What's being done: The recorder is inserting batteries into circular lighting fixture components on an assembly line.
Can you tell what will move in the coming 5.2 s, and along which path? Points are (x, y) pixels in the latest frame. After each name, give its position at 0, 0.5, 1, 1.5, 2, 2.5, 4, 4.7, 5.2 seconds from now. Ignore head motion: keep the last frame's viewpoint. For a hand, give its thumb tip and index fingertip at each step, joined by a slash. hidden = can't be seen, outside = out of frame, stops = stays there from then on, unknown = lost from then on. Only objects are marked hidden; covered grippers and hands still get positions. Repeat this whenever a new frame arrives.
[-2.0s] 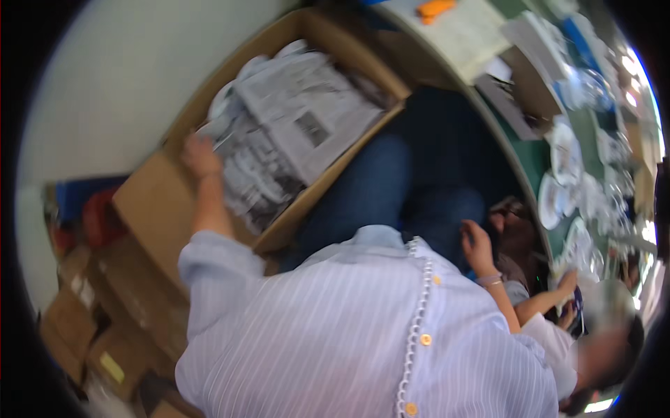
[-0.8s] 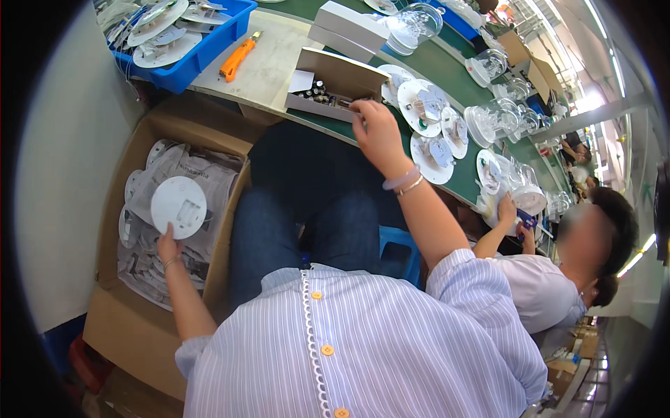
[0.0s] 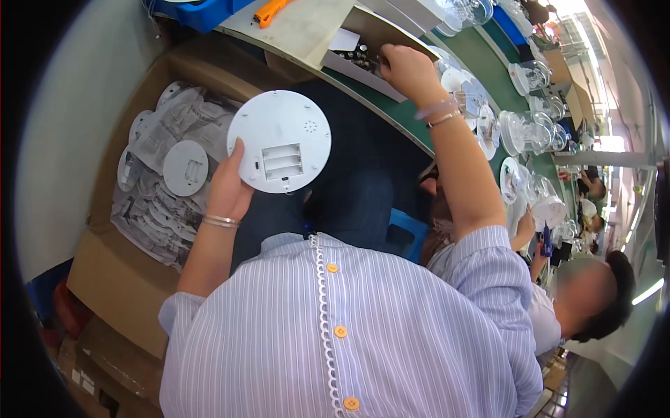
white round lamp base: (280, 141) (332, 153) (339, 152) (337, 156) (324, 143) (317, 140) (334, 144) (308, 142) (308, 136)
gold and blue battery: hidden (345, 163) (346, 160) (340, 167) (327, 151) (322, 148) (335, 155) (311, 148) (312, 142)
gold and blue battery: hidden hidden hidden hidden hidden (383, 69) (341, 163) (315, 156) (316, 151)
left hand: (237, 140)/(253, 133) (296, 148)/(314, 147) (298, 144)/(316, 146) (305, 153)/(319, 154) (285, 142)/(302, 140) (279, 141)/(296, 137) (329, 167)/(320, 144) (305, 160)/(299, 142) (292, 143)/(292, 135)
right hand: (387, 62)/(385, 56) (346, 171)/(352, 159) (365, 155)/(387, 126) (352, 164)/(363, 152) (373, 72)/(378, 61) (390, 71)/(386, 69) (362, 152)/(368, 136) (356, 66)/(364, 59) (363, 122)/(361, 110)

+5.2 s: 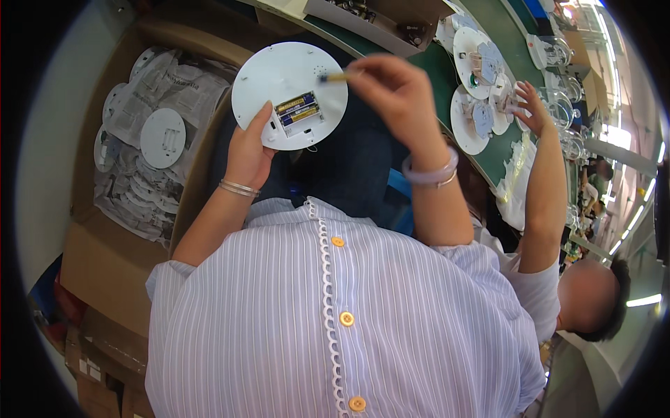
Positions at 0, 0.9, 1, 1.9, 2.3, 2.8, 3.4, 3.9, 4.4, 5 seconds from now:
white round lamp base: (290, 96) (305, 101) (306, 101) (303, 108) (310, 103) (188, 80) (86, 148) (97, 318) (79, 304) (138, 128)
gold and blue battery: (295, 103) (311, 109) (311, 110) (305, 117) (312, 108) (187, 95) (106, 159) (113, 304) (91, 283) hidden
gold and blue battery: (299, 114) (313, 121) (314, 120) (307, 129) (315, 120) (199, 108) (131, 150) (111, 341) (90, 328) hidden
gold and blue battery: (335, 77) (321, 131) (321, 132) (309, 140) (319, 133) (210, 119) (156, 142) (117, 371) (94, 369) hidden
left hand: (269, 106)/(273, 96) (284, 111)/(287, 100) (283, 111)/(287, 99) (277, 115)/(279, 104) (275, 111)/(287, 100) (155, 123)/(172, 96) (108, 237)/(82, 179) (141, 378)/(104, 399) (149, 371)/(103, 387) (168, 150)/(144, 142)
right hand: (355, 81)/(354, 67) (339, 133)/(350, 113) (338, 132)/(351, 110) (325, 133)/(329, 119) (332, 140)/(341, 100) (305, 182)/(301, 184) (319, 201)/(300, 193) (319, 236)/(294, 214) (307, 238)/(285, 215) (330, 180)/(321, 112)

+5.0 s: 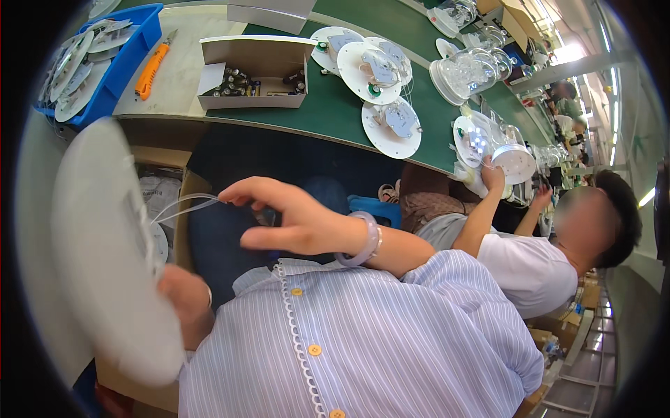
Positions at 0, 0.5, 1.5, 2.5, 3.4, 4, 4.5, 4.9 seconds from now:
white round lamp base: (115, 251) (270, 107) (382, 74) (396, 78) stops
white round lamp base: (158, 246) (158, 246) (150, 240) (163, 194) (230, 188) (250, 170) (257, 175) (258, 175)
gold and blue battery: hidden hidden hidden (252, 78) hidden hidden (282, 174) (268, 192)
left hand: (140, 260)/(123, 259) (207, 223)/(172, 230) (170, 255)/(148, 238) (126, 222)/(130, 208) (252, 233)/(258, 219) (229, 198)/(240, 180) (246, 200)/(249, 184) (248, 198)/(254, 186)
right hand: (247, 248)/(226, 197) (362, 113)/(327, 126) (403, 99)/(388, 106) (255, 77)/(261, 71) (278, 145)/(261, 157) (294, 151)/(276, 149) (282, 181)/(280, 163) (277, 198)/(272, 189)

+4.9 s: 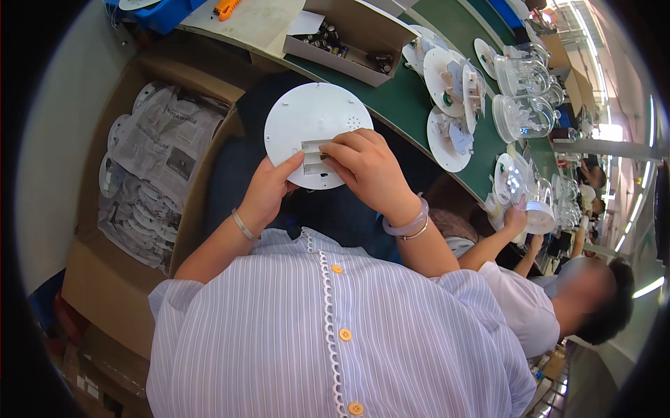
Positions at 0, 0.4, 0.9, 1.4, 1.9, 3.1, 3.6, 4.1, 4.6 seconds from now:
white round lamp base: (317, 135) (322, 139) (319, 133) (299, 121) (281, 117) (276, 107) (278, 112) (260, 114) (253, 107)
gold and blue battery: (326, 155) (327, 150) (323, 145) (303, 132) (284, 126) (280, 117) (280, 125) (262, 125) (257, 114)
gold and blue battery: hidden hidden hidden hidden hidden (285, 127) (287, 135) (269, 134) (264, 123)
gold and blue battery: hidden hidden hidden hidden hidden hidden hidden (338, 37) (318, 92)
left hand: (299, 153)/(306, 145) (303, 156)/(312, 147) (302, 159)/(305, 143) (282, 145)/(288, 129) (265, 142)/(270, 126) (267, 131)/(269, 112) (270, 136)/(268, 113) (255, 139)/(253, 118) (247, 129)/(247, 111)
right hand: (332, 163)/(331, 153) (338, 156)/(342, 134) (342, 142)/(354, 116) (334, 110)/(354, 85) (337, 54)/(355, 45) (318, 127)/(333, 89) (315, 134)/(318, 117) (337, 44)/(342, 32) (320, 97)/(325, 87)

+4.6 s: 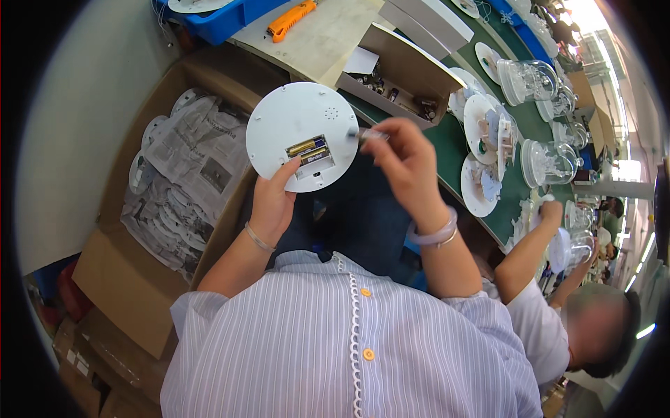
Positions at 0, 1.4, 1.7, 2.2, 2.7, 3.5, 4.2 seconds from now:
white round lamp base: (303, 137) (316, 137) (316, 137) (322, 141) (334, 153) (341, 158) (343, 157)
gold and blue battery: (306, 145) (318, 153) (315, 156) (328, 152) (339, 163) (346, 167) (347, 167)
gold and blue battery: (312, 155) (325, 165) (323, 169) (333, 160) (342, 173) (350, 176) (353, 178)
gold and blue battery: (370, 135) (329, 176) (327, 181) (335, 173) (351, 185) (365, 185) (353, 190)
left hand: (295, 159)/(295, 140) (304, 166)/(311, 144) (298, 168)/(311, 144) (313, 163)/(319, 148) (328, 174)/(332, 161) (334, 177)/(339, 164) (333, 179)/(340, 165)
right hand: (372, 140)/(376, 130) (338, 180)/(351, 155) (332, 188)/(351, 163) (350, 186)/(348, 170) (374, 193)/(366, 182) (362, 194)/(369, 178) (380, 189)/(395, 160)

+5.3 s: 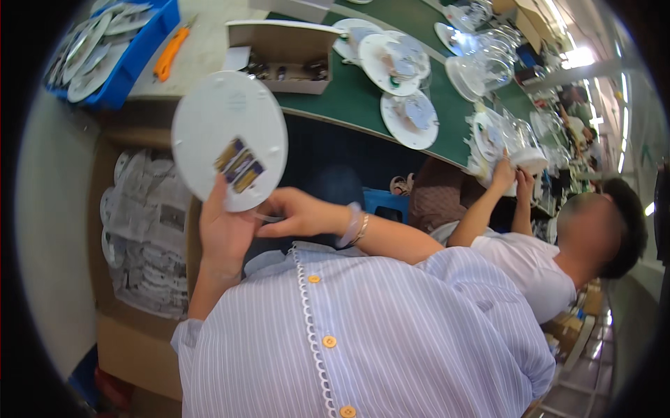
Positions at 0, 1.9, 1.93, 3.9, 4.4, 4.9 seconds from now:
white round lamp base: (229, 141) (132, 345) (132, 343) (430, 89) (432, 89) (440, 98)
gold and blue battery: (229, 154) (149, 340) (150, 340) hidden hidden hidden
gold and blue battery: (239, 165) (149, 359) (150, 359) hidden hidden hidden
left hand: (212, 180)/(225, 155) (143, 264)/(122, 247) (145, 261)/(124, 244) unknown
right hand: (263, 237)/(247, 204) (271, 281)/(248, 268) (272, 283)/(249, 269) (436, 108)/(428, 103) (442, 110)/(436, 102) (429, 121)/(423, 112)

